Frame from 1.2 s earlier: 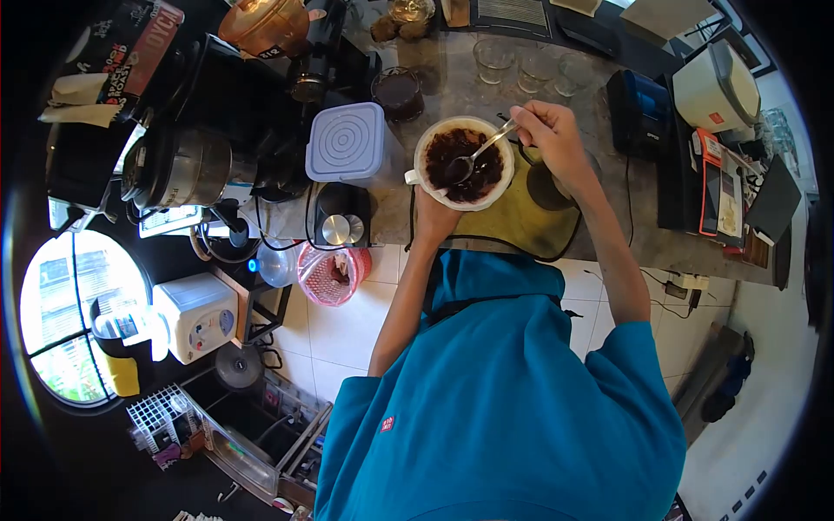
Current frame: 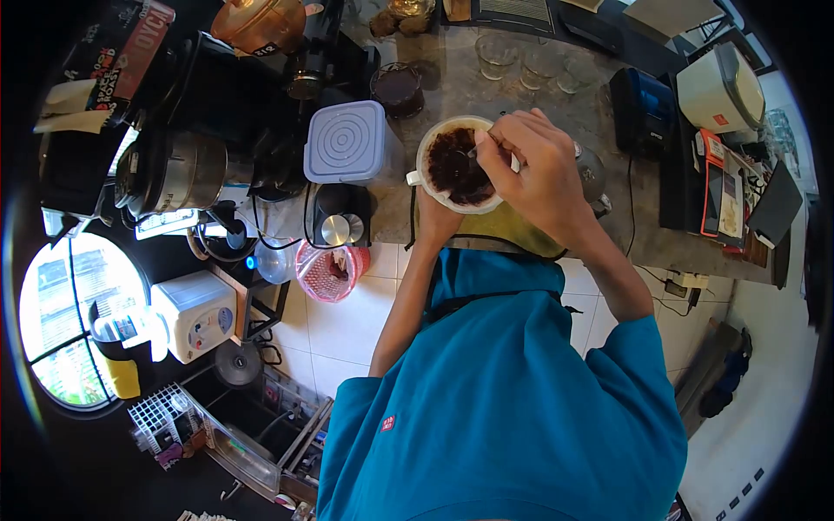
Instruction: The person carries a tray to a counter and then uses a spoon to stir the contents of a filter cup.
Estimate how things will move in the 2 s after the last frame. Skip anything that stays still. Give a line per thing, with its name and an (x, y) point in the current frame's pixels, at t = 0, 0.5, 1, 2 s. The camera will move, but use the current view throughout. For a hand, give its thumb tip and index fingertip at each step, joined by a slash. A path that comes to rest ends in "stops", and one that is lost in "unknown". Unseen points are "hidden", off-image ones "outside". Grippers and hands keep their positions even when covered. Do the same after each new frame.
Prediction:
metal spoon: (474, 151) (467, 155) (509, 143) (509, 142)
left hand: (480, 188)/(462, 161) (480, 185)/(459, 157) (479, 193)/(459, 158) (492, 188)/(462, 135)
right hand: (483, 143)/(495, 147) (474, 145)/(482, 145) (540, 120)/(549, 133) (550, 115)/(552, 126)

